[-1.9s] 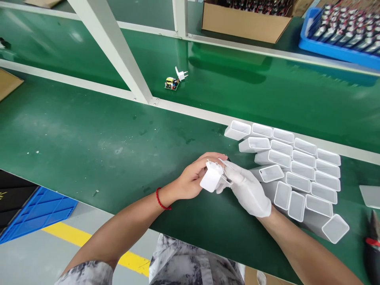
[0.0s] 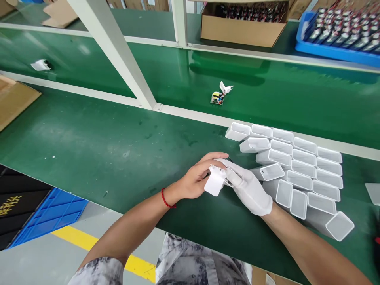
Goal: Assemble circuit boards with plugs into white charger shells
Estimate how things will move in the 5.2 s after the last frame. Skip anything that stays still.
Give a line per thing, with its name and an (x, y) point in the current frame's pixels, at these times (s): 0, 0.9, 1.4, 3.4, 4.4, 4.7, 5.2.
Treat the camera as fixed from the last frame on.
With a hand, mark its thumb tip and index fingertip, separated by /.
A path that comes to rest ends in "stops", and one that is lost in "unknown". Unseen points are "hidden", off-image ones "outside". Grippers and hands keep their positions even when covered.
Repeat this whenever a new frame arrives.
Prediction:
white charger with wired plug cap: (220, 179) (250, 159) (234, 168) (332, 110) stops
white charger shell: (255, 145) hidden hidden (244, 148) (211, 160) stops
left hand: (220, 180)/(228, 171) (219, 173)/(223, 154) (225, 181)/(227, 169) (220, 173)/(224, 162) (219, 173)/(212, 139) (221, 171)/(215, 145) (221, 170)/(217, 148)
right hand: (221, 167)/(209, 162) (257, 151)/(247, 148) (247, 157)/(234, 151) (256, 159)/(237, 152) (233, 169)/(230, 157) (233, 175)/(235, 162) (238, 185)/(232, 171)

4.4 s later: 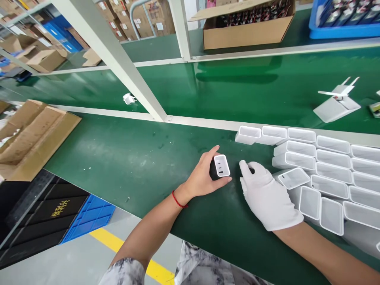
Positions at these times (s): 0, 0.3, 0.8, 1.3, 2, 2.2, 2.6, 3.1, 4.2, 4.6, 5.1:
white charger shell: (220, 166) (220, 166) (221, 166) (220, 166) (220, 167) (220, 167) (215, 160) (217, 160) (216, 161) (220, 163) (224, 166)
black tweezers: (247, 183) (247, 183) (247, 183) (246, 172) (246, 175) (247, 176) (237, 178) (238, 181) (244, 175) (249, 196) (249, 196)
left hand: (230, 180)/(219, 145) (232, 177)/(223, 151) (231, 177)/(225, 153) (231, 175)/(225, 154) (232, 178)/(224, 154) (231, 178)/(224, 153) (225, 168)/(218, 149) (229, 173)/(219, 150) (227, 173)/(217, 146) (228, 174)/(220, 147) (226, 174)/(222, 148)
right hand: (246, 174)/(241, 162) (247, 181)/(248, 167) (253, 192)/(246, 177) (248, 178)/(243, 159) (257, 175)/(244, 186) (236, 172)/(233, 177) (232, 177)/(224, 173) (232, 179)/(220, 170) (237, 173)/(235, 159) (239, 172)/(237, 154) (216, 103)/(228, 98)

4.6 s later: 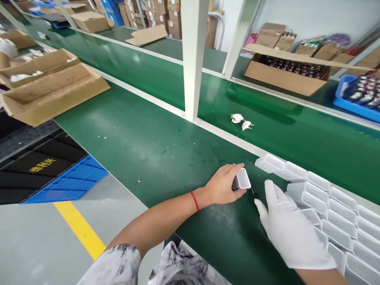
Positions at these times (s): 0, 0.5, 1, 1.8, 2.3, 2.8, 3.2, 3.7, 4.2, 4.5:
white charger shell: (241, 180) (246, 184) (247, 182) (249, 184) (242, 185) (249, 187) (245, 191) (246, 192) (247, 196) (246, 196)
circuit board with white plug: (239, 120) (239, 120) (255, 112) (301, 195) (312, 192) (295, 196) (276, 198) (272, 198) stops
left hand: (246, 192)/(246, 165) (246, 192)/(249, 167) (249, 193)/(249, 165) (255, 198)/(255, 172) (260, 198)/(244, 180) (258, 209)/(258, 178) (259, 216)/(260, 184) (258, 214)/(261, 186) stops
right hand: (261, 195)/(262, 177) (251, 125)/(261, 125) (254, 124)/(263, 117) (283, 206)/(292, 188) (297, 204)/(315, 197) (286, 205)/(290, 197) (280, 205)/(275, 201) (275, 203)/(271, 204) (276, 208)/(268, 203) (279, 208)/(269, 202)

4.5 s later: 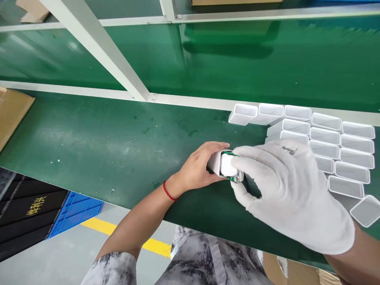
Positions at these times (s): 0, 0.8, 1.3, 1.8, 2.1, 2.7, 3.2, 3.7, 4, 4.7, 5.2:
white charger shell: (215, 164) (215, 162) (215, 162) (216, 164) (215, 165) (211, 152) (213, 156) (219, 156) (223, 162) (224, 167) (225, 170)
circuit board with white plug: (229, 165) (229, 164) (229, 164) (229, 165) (225, 169) (210, 150) (214, 154) (214, 151) (216, 155) (213, 157) (216, 161)
left hand: (233, 179)/(227, 150) (234, 180)/(226, 150) (235, 183)/(227, 149) (234, 182)/(228, 151) (227, 174)/(229, 150) (228, 174)/(209, 144) (231, 175)/(206, 145) (214, 151)/(218, 141) (215, 157)/(221, 142) (213, 161)/(223, 143) (216, 166)/(228, 148)
right hand: (246, 166)/(234, 164) (245, 165)/(235, 162) (246, 165)/(238, 163) (244, 168)/(235, 162) (239, 167)/(223, 161) (237, 163)/(241, 131) (212, 170)/(211, 149) (220, 159)/(212, 145) (211, 160)/(207, 147) (211, 157)/(208, 162) (209, 162)/(213, 173)

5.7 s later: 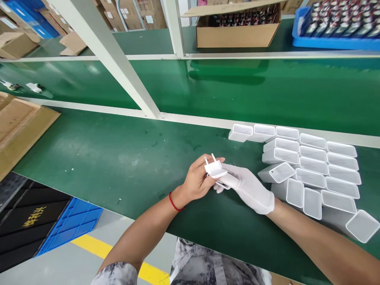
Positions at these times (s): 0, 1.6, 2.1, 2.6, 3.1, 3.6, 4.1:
white charger shell: (226, 181) (234, 171) (235, 177) (236, 172) (235, 169) (229, 168) (227, 160)
circuit board with white plug: (218, 172) (241, 144) (243, 148) (247, 145) (223, 150) (218, 152) (236, 145)
right hand: (212, 175)/(214, 183) (245, 161)/(232, 147) (244, 167)/(231, 149) (245, 162)/(232, 146) (243, 152)/(232, 164) (235, 153)/(227, 164) (237, 161)/(229, 151)

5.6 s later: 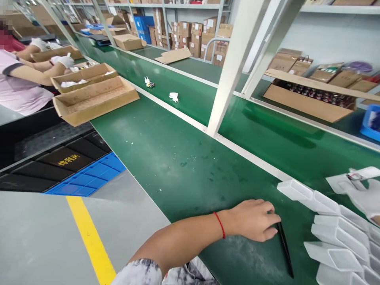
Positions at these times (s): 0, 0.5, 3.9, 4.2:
white charger shell: (294, 190) (290, 191) hidden (260, 197)
left hand: (278, 232)/(274, 221) (275, 227)/(280, 215) unknown

